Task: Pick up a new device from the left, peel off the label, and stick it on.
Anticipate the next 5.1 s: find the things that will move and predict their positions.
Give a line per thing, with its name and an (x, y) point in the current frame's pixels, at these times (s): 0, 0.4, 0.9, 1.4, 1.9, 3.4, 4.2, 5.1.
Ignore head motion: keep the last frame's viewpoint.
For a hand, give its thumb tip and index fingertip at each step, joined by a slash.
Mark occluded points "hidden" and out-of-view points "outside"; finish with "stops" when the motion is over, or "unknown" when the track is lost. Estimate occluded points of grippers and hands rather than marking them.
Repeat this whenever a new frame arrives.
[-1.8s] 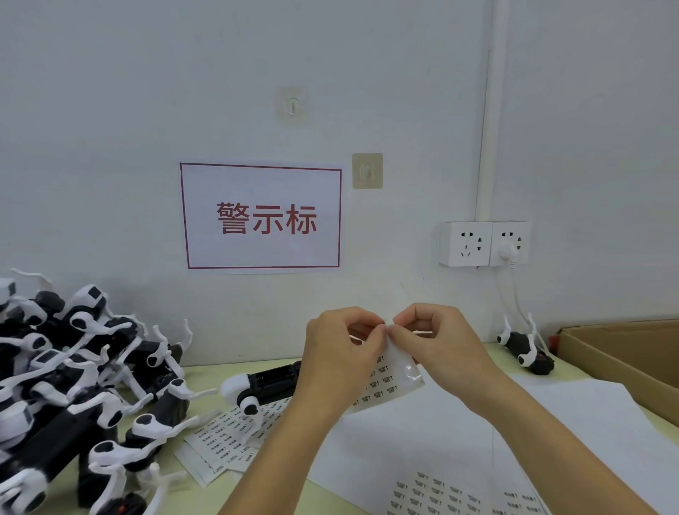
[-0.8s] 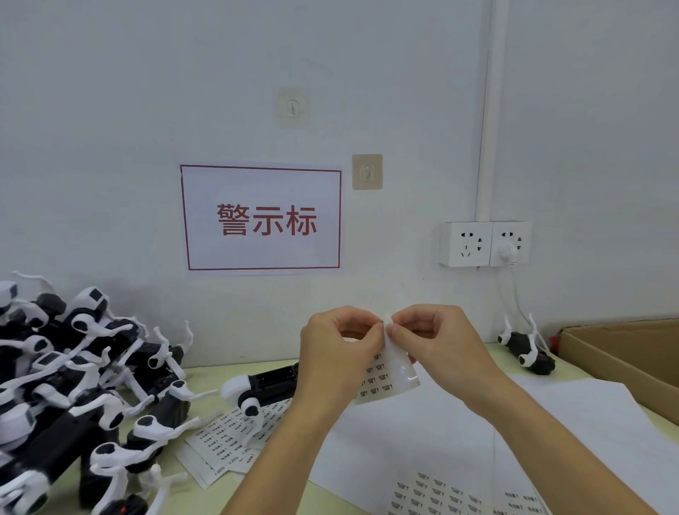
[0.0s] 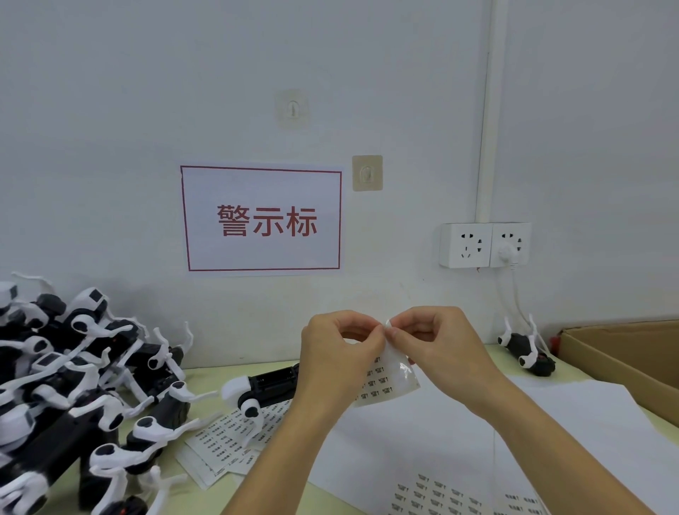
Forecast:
white sheet of printed labels: (384, 376) (383, 377) (383, 378) (388, 373) (387, 375) (391, 367) (391, 371) (398, 365)
left hand: (380, 327)/(388, 332) (377, 326)/(386, 331) (377, 327)/(384, 333) (394, 324)/(390, 328) (393, 327)/(396, 320) (381, 321)/(391, 329) (382, 322)/(390, 327) (375, 325)/(386, 328)
right hand: (385, 328)/(384, 334) (385, 330)/(381, 336) (386, 333)/(383, 339) (393, 325)/(383, 337) (399, 317)/(389, 329) (389, 323)/(382, 328) stops

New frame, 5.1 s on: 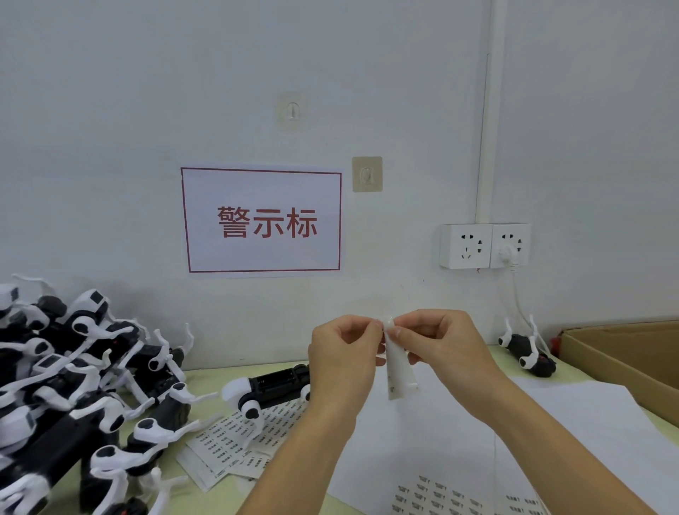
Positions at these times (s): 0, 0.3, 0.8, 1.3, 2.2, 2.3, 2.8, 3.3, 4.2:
white sheet of printed labels: (398, 366) (391, 363) (423, 377) (452, 381) (430, 398) stops
small white label sticker: hidden (366, 326) (359, 321) (351, 315) (353, 316) (354, 315) (369, 298) (377, 310) (379, 308)
left hand: (375, 326)/(387, 329) (361, 327)/(369, 330) (352, 318)/(359, 318) (342, 320)/(356, 312) (345, 309)/(354, 315) (349, 310)/(358, 315) (350, 307)/(369, 299) (369, 307)/(376, 308) (373, 312)/(379, 312)
right hand: (391, 329)/(383, 331) (400, 328)/(393, 331) (469, 351)/(458, 355) (510, 353)/(503, 351) (372, 342)/(345, 335) (370, 349)/(337, 331) (391, 308)/(365, 303) (396, 318)/(373, 316) (402, 311)/(385, 307)

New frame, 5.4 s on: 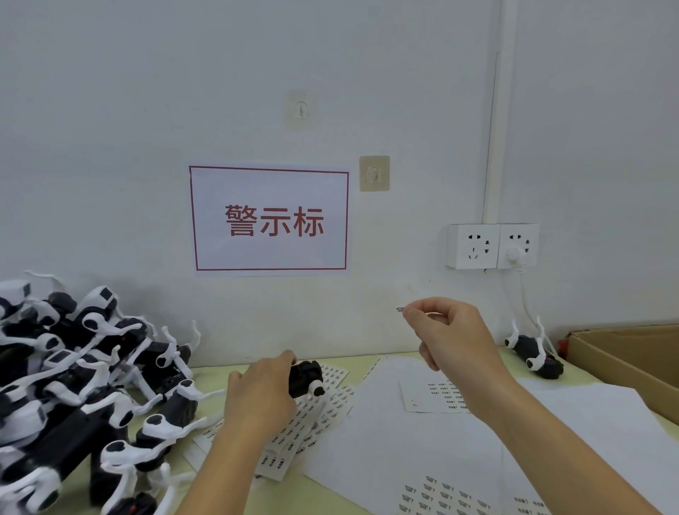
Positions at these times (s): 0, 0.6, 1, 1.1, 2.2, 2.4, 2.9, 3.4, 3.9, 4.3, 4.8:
black and white robot dog toy: (295, 380) (356, 347) (361, 345) (362, 344) (359, 339) (360, 338) (360, 334) (358, 332) (363, 332) (363, 327) (369, 338)
small white label sticker: (400, 309) (383, 336) (380, 343) (380, 342) (376, 338) (377, 336) hidden hidden hidden (371, 316) hidden
left hand: (280, 392)/(293, 361) (375, 356)/(367, 313) (381, 356)/(383, 305) (383, 354)/(383, 304) (378, 334)/(383, 298) (378, 330)/(385, 300) (373, 327)/(378, 295) (378, 327)/(379, 293) (379, 328)/(384, 296) (366, 318)/(375, 281) (372, 332)/(389, 291)
right hand: (405, 306)/(401, 312) (384, 328)/(385, 338) (382, 336)/(386, 347) (382, 336)/(386, 348) (378, 333)/(377, 336) (379, 333)/(377, 335) (377, 329)/(374, 331) (380, 329)/(379, 327) (378, 323)/(398, 314) (379, 325)/(383, 291) (379, 324)/(381, 299)

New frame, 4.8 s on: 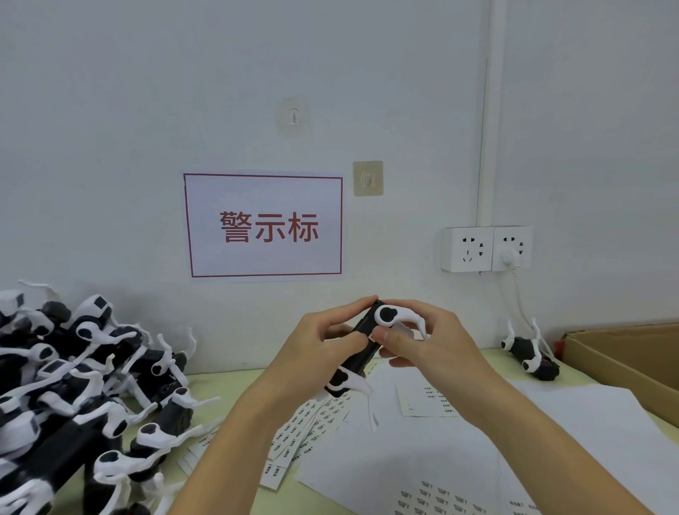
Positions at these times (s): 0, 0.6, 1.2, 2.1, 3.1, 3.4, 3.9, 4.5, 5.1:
black and white robot dog toy: (360, 344) (360, 343) (363, 346) (365, 323) (356, 318) (367, 312) (379, 314) (360, 318) (370, 361)
small white label sticker: hidden hidden hidden (382, 321) (371, 328) (390, 321) (403, 323) (374, 322) (383, 352)
left hand: (365, 337)/(382, 296) (371, 332)/(378, 297) (369, 344)/(387, 300) (345, 313)/(342, 290) (323, 320)/(337, 297) (337, 319)/(354, 288) (352, 319)/(358, 293) (322, 327)/(328, 302) (344, 326)/(337, 329)
right hand: (372, 329)/(373, 304) (381, 333)/(372, 304) (377, 335)/(379, 310) (384, 321)/(389, 303) (387, 333)/(386, 293) (398, 329)/(391, 295) (415, 330)/(402, 303) (397, 317)/(394, 293) (394, 344)/(383, 364)

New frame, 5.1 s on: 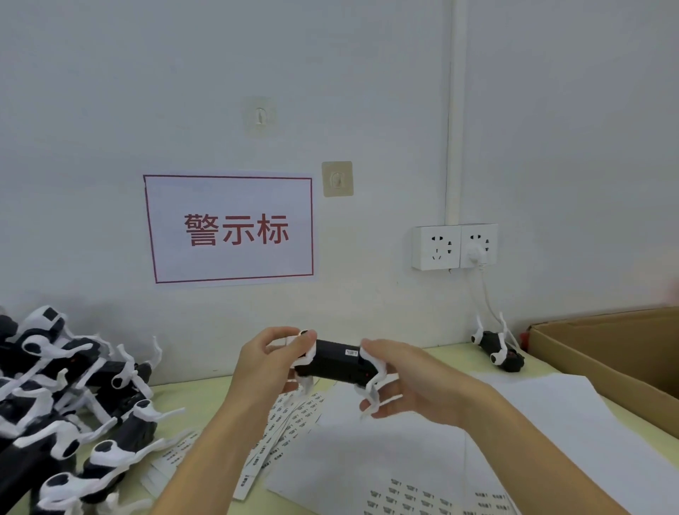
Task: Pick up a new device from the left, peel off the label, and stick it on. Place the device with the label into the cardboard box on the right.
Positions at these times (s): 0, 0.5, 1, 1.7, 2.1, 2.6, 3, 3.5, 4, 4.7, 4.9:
black and white robot dog toy: (337, 362) (494, 337) hidden hidden hidden hidden hidden hidden hidden hidden hidden
black and white robot dog toy: (122, 442) (122, 442) (122, 442) (100, 470) (110, 463) (262, 342) (307, 345) (335, 347) (318, 364) (324, 381) (324, 387)
left hand: (311, 328)/(304, 332) (277, 343)/(287, 348) (278, 350)/(290, 356) (168, 414)/(157, 395) (186, 395)/(166, 353) (254, 340)/(240, 299) (302, 346)/(287, 296) (292, 356)/(309, 328) (314, 368)/(295, 330) (327, 404)/(317, 355) (321, 408)/(321, 375)
right hand: (361, 345)/(352, 365) (519, 335)/(501, 348) (441, 342)/(424, 355) (423, 406)/(411, 410) (427, 405)/(411, 410) (425, 400)/(409, 404) (357, 349)/(325, 375) (362, 344)/(358, 339) (350, 371)/(346, 334) (355, 388)/(349, 351) (354, 400)/(346, 354)

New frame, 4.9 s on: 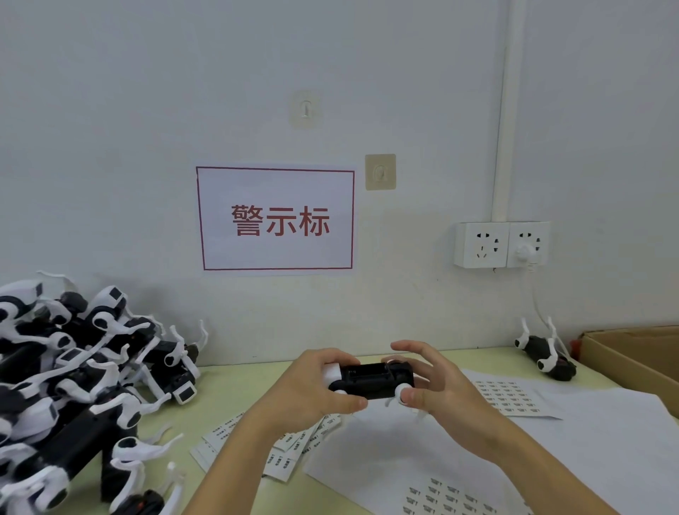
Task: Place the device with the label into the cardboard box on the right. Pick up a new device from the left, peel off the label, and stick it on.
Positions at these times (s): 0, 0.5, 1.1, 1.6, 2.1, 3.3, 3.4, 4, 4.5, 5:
white sheet of printed labels: (501, 397) (501, 397) (501, 397) (477, 399) (451, 364) (410, 324) (407, 326) (403, 346) (416, 337) (418, 322)
black and white robot dog toy: (368, 379) (334, 381) (326, 383) (325, 383) (328, 383) (297, 387) stops
left hand: (363, 400)/(363, 368) (327, 393)/(326, 368) (329, 398)/(317, 369) (327, 396)/(320, 370) (334, 365)/(328, 341) (387, 335)/(397, 322) (383, 331)/(394, 321) (387, 325)/(397, 322) (392, 332)/(393, 341) (389, 336)/(394, 348)
right hand: (397, 395)/(389, 348) (426, 378)/(416, 354) (507, 381)/(494, 363) (500, 404)/(540, 383) (474, 357)/(497, 328) (406, 334)/(388, 332) (403, 338)/(384, 333) (399, 326)/(392, 330) (400, 332)/(391, 346) (399, 335)/(398, 359)

